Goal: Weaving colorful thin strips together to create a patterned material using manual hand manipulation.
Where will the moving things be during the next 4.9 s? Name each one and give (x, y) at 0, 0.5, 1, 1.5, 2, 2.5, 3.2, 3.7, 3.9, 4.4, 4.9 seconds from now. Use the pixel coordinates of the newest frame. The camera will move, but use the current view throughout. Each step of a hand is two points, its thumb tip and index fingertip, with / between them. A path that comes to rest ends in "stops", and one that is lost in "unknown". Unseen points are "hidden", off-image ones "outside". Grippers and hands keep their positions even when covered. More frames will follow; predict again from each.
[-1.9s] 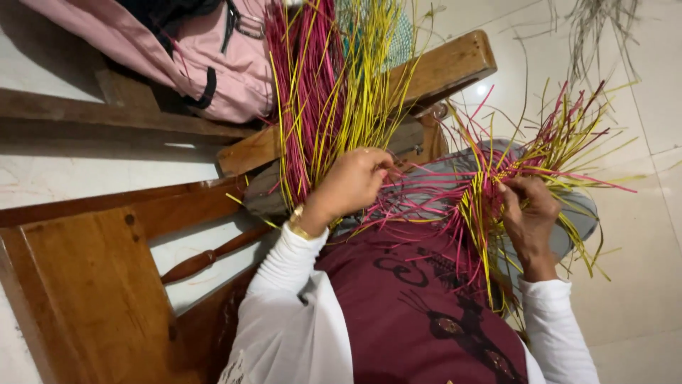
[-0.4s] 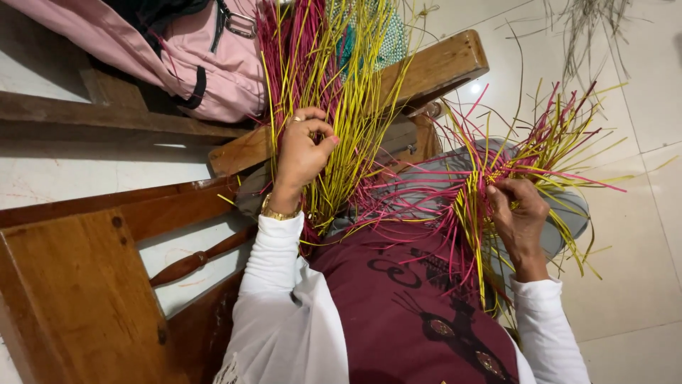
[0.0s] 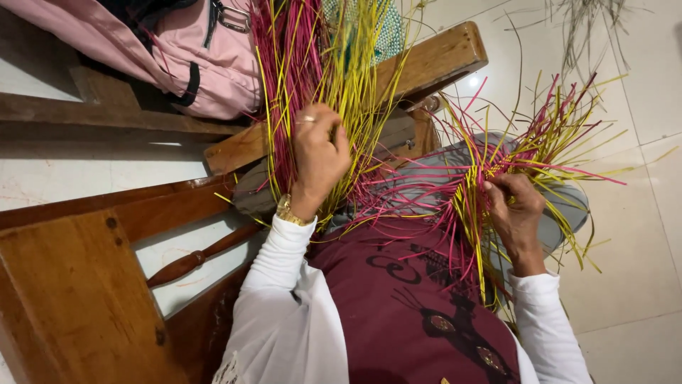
pink and yellow woven piece: (480, 183) (479, 185) (479, 185) (480, 185) (483, 193) (504, 200) stops
thin yellow strip: hidden hidden hidden hidden (465, 132) (570, 210) (499, 208) (508, 226) (496, 211) (550, 198) (571, 182)
left hand: (343, 130)/(347, 129) (330, 132)/(337, 128) (345, 138)/(344, 134) (339, 136)/(339, 138) (436, 152)/(452, 141) (497, 177)/(509, 177) (477, 206)/(484, 207) (477, 230)/(481, 239) (457, 210)/(461, 216) (559, 175)/(562, 170) (575, 150)/(569, 164)
right hand: (486, 181)/(491, 181) (485, 185)/(489, 184) (483, 185)/(487, 186) (485, 185)/(488, 186) (508, 194)/(511, 176) (648, 226)/(631, 235) (533, 216)/(527, 208) (562, 213)/(559, 212) (639, 216)/(644, 212) (584, 186)/(580, 188) (572, 191)/(567, 191)

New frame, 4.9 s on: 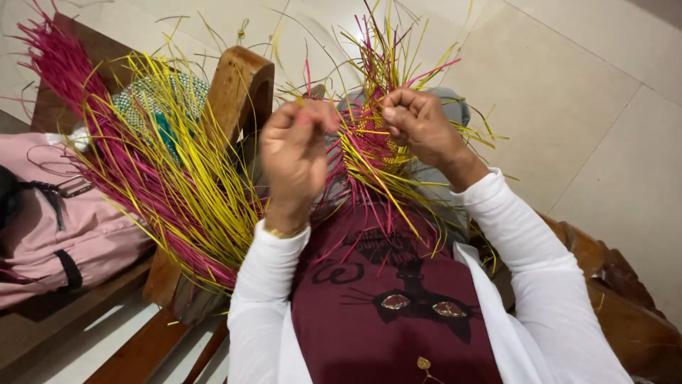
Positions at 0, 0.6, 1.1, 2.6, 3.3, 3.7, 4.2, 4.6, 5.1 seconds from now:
pink and yellow woven piece: (375, 141) (375, 141) (360, 137) (362, 134) (360, 135) (367, 144) (362, 134) (358, 137) (357, 138)
thin yellow strip: (357, 115) (365, 118) (347, 137) hidden hidden hidden hidden hidden hidden
left hand: (303, 112)/(316, 121) (320, 142)/(323, 137) (343, 143)/(341, 142) (342, 144)/(337, 145) (344, 140)/(339, 145) (342, 140)/(337, 152) (345, 143)/(342, 150) (333, 137)/(328, 144) (332, 140)/(333, 137)
right hand: (383, 108)/(383, 109) (462, 64)/(464, 58) (353, 153)/(355, 154) (342, 156)/(337, 145) (357, 141)/(352, 141) (392, 99)/(396, 102) (348, 146)/(342, 142) (347, 149)/(344, 147) (350, 150)/(347, 149)

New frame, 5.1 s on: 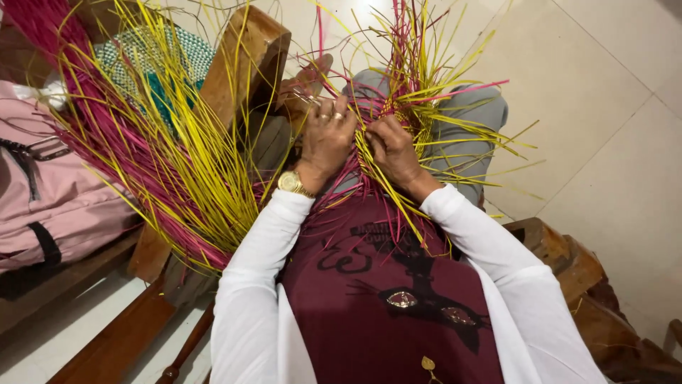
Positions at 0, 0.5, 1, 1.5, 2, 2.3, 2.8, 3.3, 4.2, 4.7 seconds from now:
pink and yellow woven piece: (378, 119) (381, 118) (382, 118) (383, 120) (387, 119) (387, 119) (384, 123) (383, 124) (387, 133) (385, 130)
left hand: (351, 119)/(352, 115) (354, 116)/(357, 111) (350, 132)/(351, 139) (364, 134)/(360, 129) (362, 134)/(362, 131) (362, 134)/(366, 128) (362, 133)/(365, 134) (362, 132)/(367, 133) (359, 138)/(364, 135) (356, 136)/(362, 139)
right hand: (369, 133)/(366, 131) (368, 130)/(368, 130) (368, 130)/(368, 132) (369, 130)/(370, 131) (367, 133)/(365, 126) (368, 140)/(365, 135) (381, 141)/(376, 145) (377, 137)/(373, 142) (363, 138)/(359, 128) (371, 138)/(361, 128)

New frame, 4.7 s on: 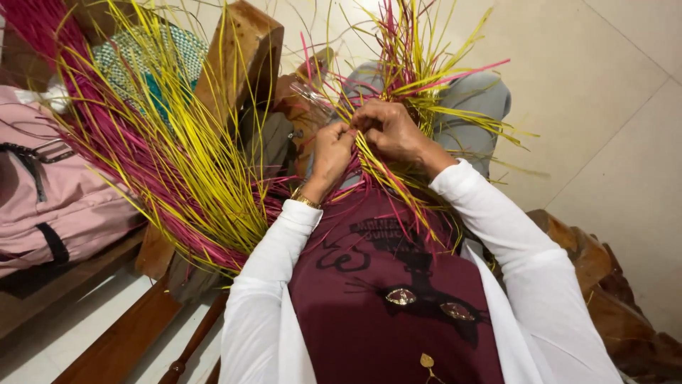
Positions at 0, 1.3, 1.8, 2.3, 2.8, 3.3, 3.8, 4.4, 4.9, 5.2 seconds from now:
pink and yellow woven piece: (379, 126) (378, 124) (379, 106) (375, 116) (364, 107) stops
left hand: (351, 133)/(357, 136) (355, 120)/(351, 122) (335, 103)/(325, 96) (203, 212)/(203, 193) (159, 196)/(161, 187) (179, 178)/(173, 171) (178, 190)/(180, 187) (194, 176)/(192, 176) (197, 177)/(193, 181) (197, 176)/(190, 185)
right hand: (365, 135)/(354, 125) (358, 160)/(360, 155) (356, 153)/(361, 148) (335, 133)/(341, 129) (298, 166)/(300, 161) (295, 172)/(297, 169) (299, 175)/(300, 172) stops

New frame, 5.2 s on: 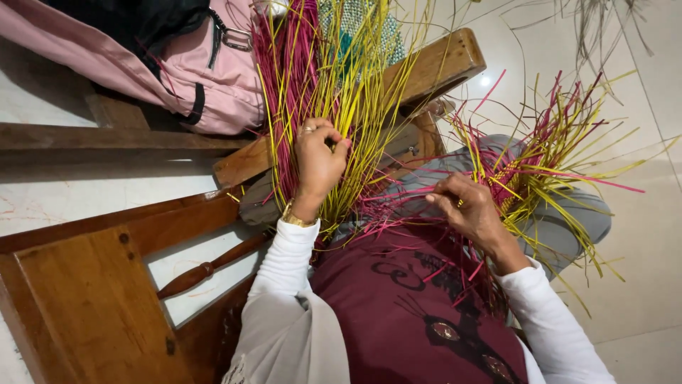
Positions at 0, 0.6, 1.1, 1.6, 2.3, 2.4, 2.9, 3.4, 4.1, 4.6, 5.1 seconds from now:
pink and yellow woven piece: (496, 181) (492, 182) (496, 191) (516, 203) (516, 203) (516, 203) (516, 203) (516, 203) (516, 203) (490, 196) (497, 207)
thin yellow strip: hidden hidden (376, 122) (592, 208) (527, 210) (518, 206) (521, 202) (552, 173) (533, 191) (481, 187) (495, 175)
left hand: (348, 142)/(341, 144) (359, 139)/(356, 143) (378, 132)/(385, 132) (521, 181)/(528, 183) (504, 214)/(518, 213) (502, 213)/(514, 211) (464, 219)/(469, 223) (542, 155)/(549, 150) (549, 147)/(554, 147) (468, 188)/(468, 187) (484, 191)/(482, 197)
right hand: (430, 194)/(435, 196) (427, 196)/(432, 197) (457, 191)/(463, 176) (677, 224)/(640, 232) (540, 218)/(534, 207) (527, 220)/(520, 211) (606, 186)/(611, 190) (583, 179)/(583, 176) (568, 209)/(565, 208) (484, 203)/(486, 204) (496, 188)/(490, 186)

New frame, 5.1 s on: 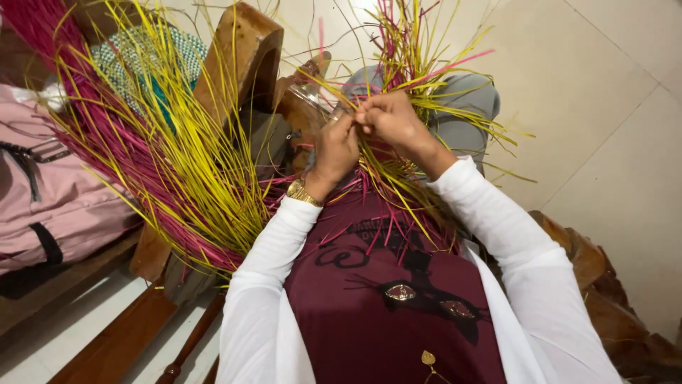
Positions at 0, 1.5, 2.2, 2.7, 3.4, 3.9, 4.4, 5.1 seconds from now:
pink and yellow woven piece: (379, 128) (380, 128) (378, 119) (381, 120) (378, 121) (379, 120) (380, 122) (382, 142)
left hand: (355, 125)/(357, 130) (350, 120)/(352, 127) (350, 120)/(350, 124) (354, 114)/(370, 106) (352, 126)/(356, 126) (358, 132)/(361, 129) stops
right hand: (360, 117)/(354, 118) (414, 100)/(414, 93) (365, 128)/(364, 126) (366, 130)/(365, 129) (366, 130)/(367, 131) (366, 130)/(361, 122) (366, 139)/(357, 132) (380, 85)/(369, 95)

